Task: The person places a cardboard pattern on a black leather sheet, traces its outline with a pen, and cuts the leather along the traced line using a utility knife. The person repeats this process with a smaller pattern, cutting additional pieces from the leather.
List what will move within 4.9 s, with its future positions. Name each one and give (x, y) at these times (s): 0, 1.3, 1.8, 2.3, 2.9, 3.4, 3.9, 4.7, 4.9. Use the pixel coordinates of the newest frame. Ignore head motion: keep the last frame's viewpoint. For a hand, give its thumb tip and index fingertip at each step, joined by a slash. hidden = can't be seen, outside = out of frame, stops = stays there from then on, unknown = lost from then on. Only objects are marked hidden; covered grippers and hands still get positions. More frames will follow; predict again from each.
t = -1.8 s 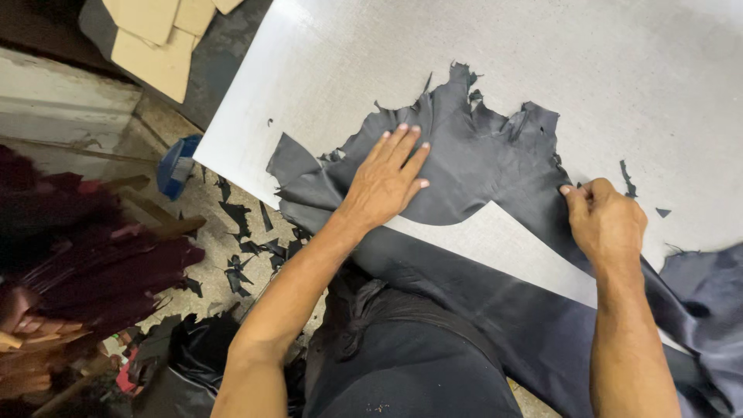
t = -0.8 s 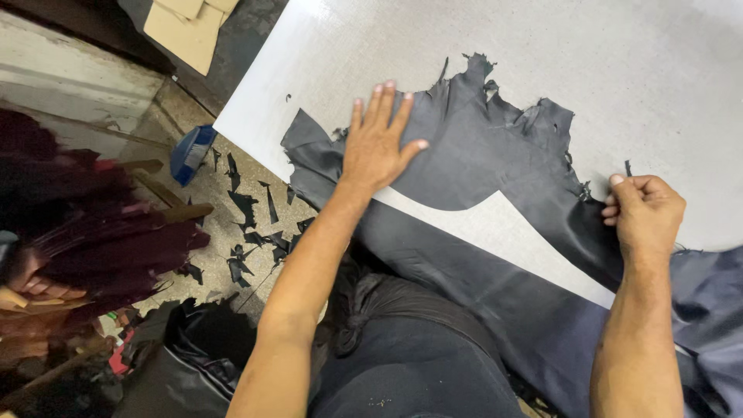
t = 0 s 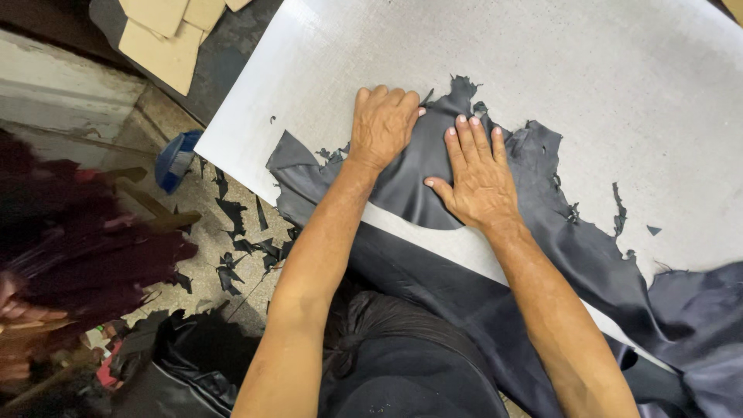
long cardboard pattern with a hole: (154, 14) (154, 14) (154, 14) (154, 14) outside outside (196, 16) (170, 94) (197, 107)
left hand: (432, 103)/(417, 102) (354, 154)/(365, 136) (358, 168)/(369, 150) (357, 154)/(361, 126) (205, 19)/outside (156, 2)/outside outside (200, 148)/(188, 130) (239, 173)/(233, 147)
right hand: (417, 175)/(448, 117) (343, 181)/(379, 127) (513, 202)/(575, 170) unknown

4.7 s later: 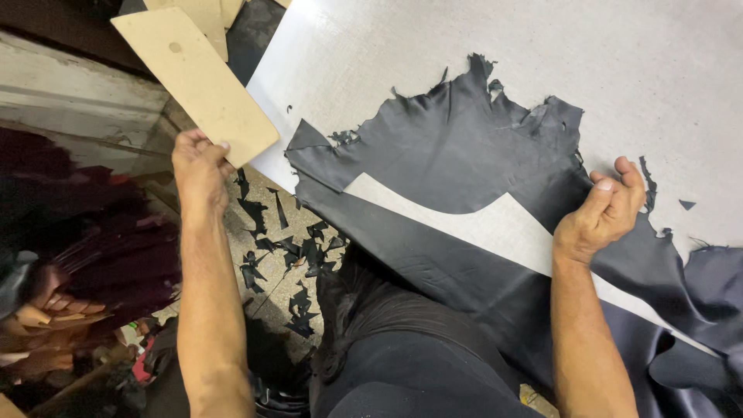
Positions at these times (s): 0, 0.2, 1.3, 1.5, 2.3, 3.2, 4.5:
long cardboard pattern with a hole: (195, 87) (222, 99) (503, 192) (498, 175) (491, 198) (519, 199) outside
left hand: (224, 139)/(212, 122) (261, 163)/(254, 138) (429, 220)/(424, 224) (426, 203)/(416, 204) (419, 251)/(419, 235) (462, 218)/(462, 199) outside
right hand: (605, 181)/(593, 178) (575, 188)/(580, 186) (583, 181)/(595, 166) (574, 164)/(587, 148) (554, 198)/(558, 184) (586, 188)/(604, 176) (612, 200)/(626, 199)

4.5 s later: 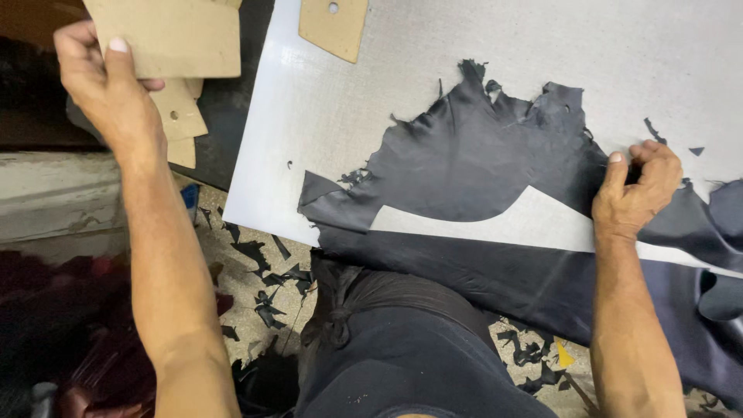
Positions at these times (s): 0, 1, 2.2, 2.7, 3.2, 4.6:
small rectangular cardboard pattern: (168, 37) (494, 167) (467, 160) (481, 162) (487, 167) (490, 170)
metal utility knife: hidden hidden hidden hidden (485, 118) (516, 180)
left hand: (119, 35)/(114, 26) (482, 192)/(491, 153) (316, 169)/(301, 140) (478, 204)/(489, 140) (488, 208)/(488, 149) (484, 206)/(505, 139)
right hand: (617, 160)/(629, 155) (610, 158)/(612, 161) unknown

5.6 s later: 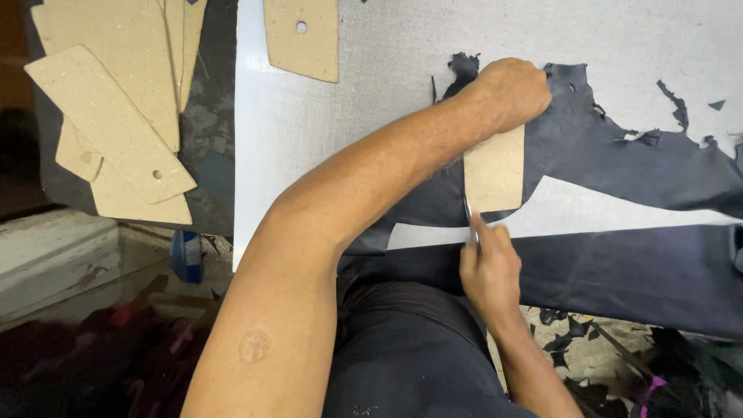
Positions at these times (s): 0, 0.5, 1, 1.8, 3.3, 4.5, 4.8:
small rectangular cardboard pattern: (495, 163) (495, 163) (495, 163) (495, 163) (495, 163) (351, 349) outside
metal utility knife: (471, 223) (483, 213) (546, 203) (530, 243) (599, 1) (334, 290) (373, 267)
left hand: (516, 101)/(512, 107) (480, 170)/(484, 130) (493, 198)/(488, 118) (491, 183)/(499, 113) (308, 254)/(295, 235) (332, 381)/(322, 369) outside
right hand: (472, 233)/(474, 203) (514, 238)/(490, 213) (545, 219)/(551, 195) (534, 259)/(538, 239) (581, 29)/outside (336, 301)/(324, 288) (378, 282)/(371, 274)

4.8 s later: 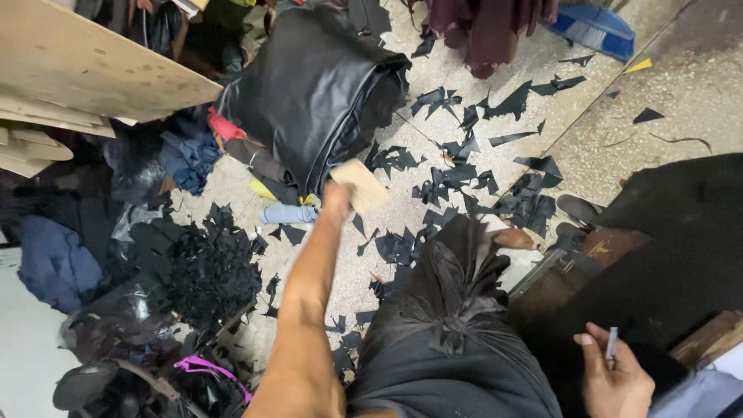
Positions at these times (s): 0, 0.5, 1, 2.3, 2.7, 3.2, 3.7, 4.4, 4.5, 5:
black leather sheet with ragged edges: (711, 397) (711, 397) (711, 397) outside outside outside outside outside stops
small rectangular cardboard pattern: (360, 186) (327, 86) (327, 86) (327, 86) (327, 86) (327, 86) (327, 86) hidden hidden hidden
metal utility knife: (612, 346) (608, 408) outside outside outside outside outside outside outside outside
left hand: (360, 177)/(360, 165) (455, 191)/(439, 182) (642, 316)/(663, 312) outside outside outside outside outside outside outside
right hand: (587, 337)/(593, 330) (584, 393)/(594, 384) outside outside outside outside outside outside outside outside

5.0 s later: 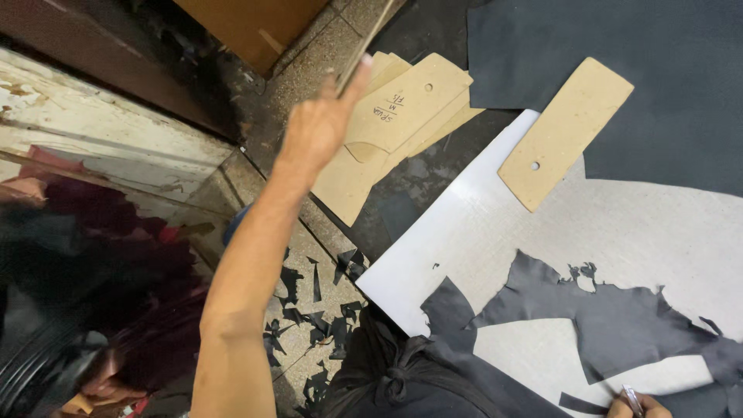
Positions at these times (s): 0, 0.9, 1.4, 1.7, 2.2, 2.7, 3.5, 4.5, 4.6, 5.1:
metal utility knife: (633, 402) (627, 403) (622, 401) (619, 402) (620, 404) (615, 407) (612, 397) (661, 407) (668, 384) (567, 291)
stack of cardboard patterns: (383, 104) (388, 100) (378, 96) (395, 44) (463, 181) (392, 85) (424, 107) (431, 186) stops
narrow cardboard strip pattern: (450, 125) (450, 125) (450, 125) (450, 125) (450, 125) (450, 125) (471, 123) (594, 313) (595, 314) (601, 316)
left hand: (336, 99)/(363, 64) (354, 108)/(398, 76) (380, 152)/(395, 106) (359, 104)/(378, 64) (457, 225)/(467, 204) (397, 125)/(411, 93) (425, 142)/(421, 147) (599, 391)/(585, 321) stops
right hand: (622, 366)/(624, 389) (627, 374)/(626, 397) (583, 383)/(583, 384) (586, 380)/(584, 382) (617, 384)/(621, 391) (614, 396)/(617, 403) (613, 396)/(618, 397) outside/(660, 387) (670, 412)/(672, 376) (594, 318)/(582, 289)

